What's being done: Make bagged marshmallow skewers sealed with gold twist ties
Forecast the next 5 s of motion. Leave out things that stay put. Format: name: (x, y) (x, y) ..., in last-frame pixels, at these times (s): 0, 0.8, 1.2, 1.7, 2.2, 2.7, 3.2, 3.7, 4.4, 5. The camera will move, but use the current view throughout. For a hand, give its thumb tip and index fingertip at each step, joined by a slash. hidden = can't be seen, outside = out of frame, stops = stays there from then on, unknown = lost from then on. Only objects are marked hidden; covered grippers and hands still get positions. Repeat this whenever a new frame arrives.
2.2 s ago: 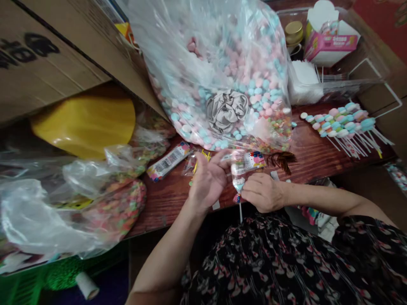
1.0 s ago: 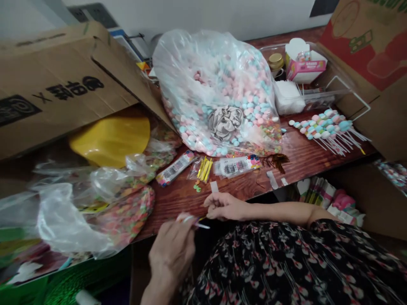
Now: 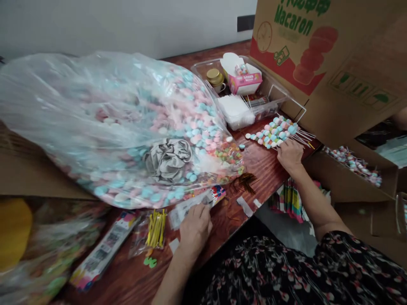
marshmallow skewer: hidden (268, 149) (241, 184) (232, 198) (233, 197) (233, 196) (233, 204) (234, 207) (231, 209) (229, 210)
clear printed candy bag: (197, 205) (197, 205) (205, 204) (206, 206) (208, 205) (208, 206) (206, 208) (205, 207) stops
left hand: (204, 215)/(209, 211) (204, 216)/(209, 212) (200, 214)/(203, 216) (201, 214)/(205, 211) (201, 217)/(206, 212) (202, 216)/(208, 211) (217, 216)/(215, 206) (217, 214)/(220, 207) (219, 212)/(223, 205) (219, 216)/(219, 203)
right hand: (279, 148)/(280, 148) (277, 159)/(276, 158) (257, 187)/(254, 187) (251, 195)/(247, 194) (250, 192)/(248, 193) (253, 193)/(251, 194) (253, 202)/(252, 203) (256, 204)/(254, 206) (250, 211)/(245, 211) (246, 210)/(243, 212)

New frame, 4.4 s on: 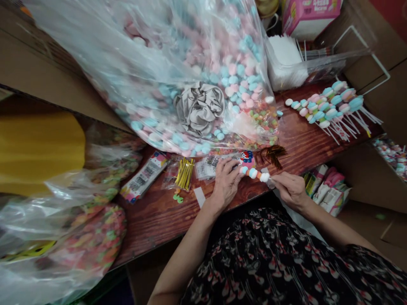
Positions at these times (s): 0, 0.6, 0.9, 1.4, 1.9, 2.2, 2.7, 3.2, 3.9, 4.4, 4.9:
marshmallow skewer: (255, 175) (252, 175) (262, 172) (269, 167) (258, 166) (259, 167) (251, 163) (251, 165) (243, 173) (240, 178) (236, 179)
clear printed candy bag: (225, 165) (225, 166) (229, 166) (229, 165) (223, 164) (228, 166) (230, 167) (230, 168) (230, 173) (235, 180) (231, 180)
left hand: (241, 174)/(246, 168) (242, 178)/(243, 165) (236, 182)/(238, 166) (234, 176)/(235, 175) (223, 170)/(226, 165) (223, 164)/(223, 167) (220, 169)/(222, 171) (222, 169)/(221, 172) (230, 181)/(235, 170) (248, 189)/(237, 183) (242, 186)/(236, 183)
right hand: (275, 182)/(269, 181) (270, 180)/(266, 181) (282, 178)/(278, 179) (288, 174)/(285, 175) (280, 173)/(277, 175) (281, 174)/(277, 175) (273, 168)/(268, 168) (276, 168)/(270, 167) (269, 174)/(261, 173) (258, 174)/(260, 177) (247, 176)/(251, 178)

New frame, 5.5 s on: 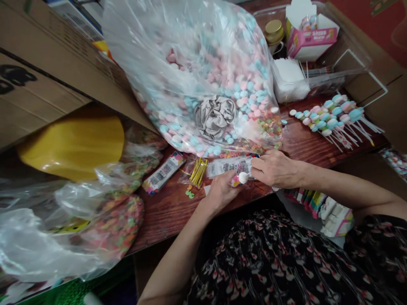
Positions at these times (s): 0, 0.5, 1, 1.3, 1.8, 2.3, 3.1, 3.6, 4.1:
marshmallow skewer: (240, 179) (239, 179) (237, 182) (236, 176) (232, 185) (233, 204) (230, 208) (228, 211) (232, 215)
clear printed candy bag: (235, 180) (235, 183) (235, 182) (234, 177) (232, 185) (233, 205) (229, 210) (227, 213) (232, 216)
gold twist tie: hidden hidden hidden hidden hidden hidden hidden (259, 177) (236, 194)
left hand: (243, 185)/(237, 184) (248, 192)/(237, 188) (250, 189)/(245, 186) (240, 183)/(242, 170) (230, 181)/(232, 179) (231, 193)/(235, 192) (232, 216)/(233, 218) (234, 199)/(235, 198) (238, 201)/(241, 201)
right hand: (255, 173)/(258, 174) (257, 168)/(258, 171) (246, 181)/(248, 182) (241, 174)/(244, 176) (238, 181)/(238, 172) (231, 188)/(230, 190) (236, 208)/(239, 208) (258, 187)/(258, 189) (244, 197)/(233, 198)

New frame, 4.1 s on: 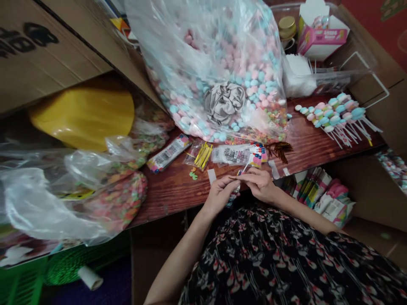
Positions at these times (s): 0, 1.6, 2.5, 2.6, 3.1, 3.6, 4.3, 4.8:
marshmallow skewer: (234, 195) (230, 158) (185, 215) hidden hidden hidden hidden hidden
clear printed candy bag: (233, 196) (230, 159) (183, 217) hidden hidden hidden hidden hidden
gold twist tie: (239, 175) (231, 144) (184, 214) hidden hidden hidden hidden hidden
marshmallow skewer: hidden hidden hidden hidden hidden hidden (282, 142) (278, 150)
clear printed candy bag: (238, 155) (238, 155) (238, 155) (238, 155) (238, 155) (238, 155) (249, 135) (251, 133)
right hand: (246, 179)/(235, 179) (232, 158)/(232, 161) (193, 214)/(193, 212) (209, 205)/(205, 201) (303, 135)/(298, 136) (338, 121)/(337, 123) (303, 147)/(298, 145) (295, 156)/(290, 154)

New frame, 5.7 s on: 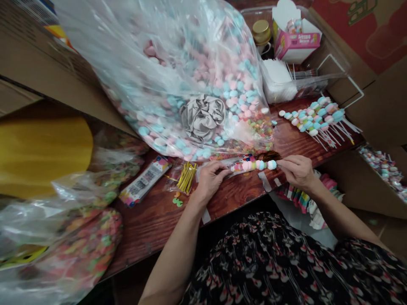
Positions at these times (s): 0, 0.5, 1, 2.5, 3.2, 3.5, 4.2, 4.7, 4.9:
marshmallow skewer: (259, 165) (248, 169) (244, 167) (240, 178) (237, 183) (240, 193) (233, 188) (238, 193) (233, 191)
clear printed candy bag: (232, 168) (231, 170) (232, 168) (233, 183) (226, 191) (232, 201) (226, 192) (234, 196) (226, 193)
left hand: (230, 170)/(227, 173) (230, 171)/(228, 173) (230, 171)/(234, 158) (238, 187)/(242, 172) (237, 204)/(232, 195) (237, 224)/(231, 208) (237, 193)/(234, 193) (250, 207)/(243, 189) (239, 207)/(233, 191)
right hand: (282, 166)/(276, 165) (269, 169)/(264, 168) (262, 170)/(257, 167) (254, 174)/(252, 175) (255, 175)/(250, 175) (256, 182)/(253, 180) (249, 182)/(250, 184) (247, 190)/(248, 189) (250, 183)/(247, 183)

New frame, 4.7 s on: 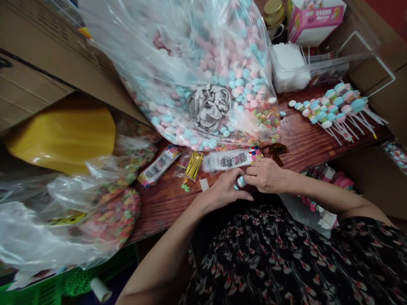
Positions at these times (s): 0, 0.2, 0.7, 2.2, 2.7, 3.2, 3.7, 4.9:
marshmallow skewer: (239, 182) (234, 180) (234, 190) (223, 172) (231, 194) (220, 208) hidden (237, 182)
clear printed candy bag: (235, 186) (228, 182) (231, 193) (223, 172) (232, 197) (219, 210) hidden (237, 183)
left hand: (250, 196)/(245, 180) (240, 196)/(235, 181) (241, 212)/(235, 202) unknown
right hand: (248, 180)/(249, 179) (251, 173)/(248, 174) (248, 185)/(245, 184) (229, 168)/(227, 158) (227, 173)/(225, 177) (239, 191)/(231, 193) (238, 182)/(238, 184) (283, 146)/(275, 147)

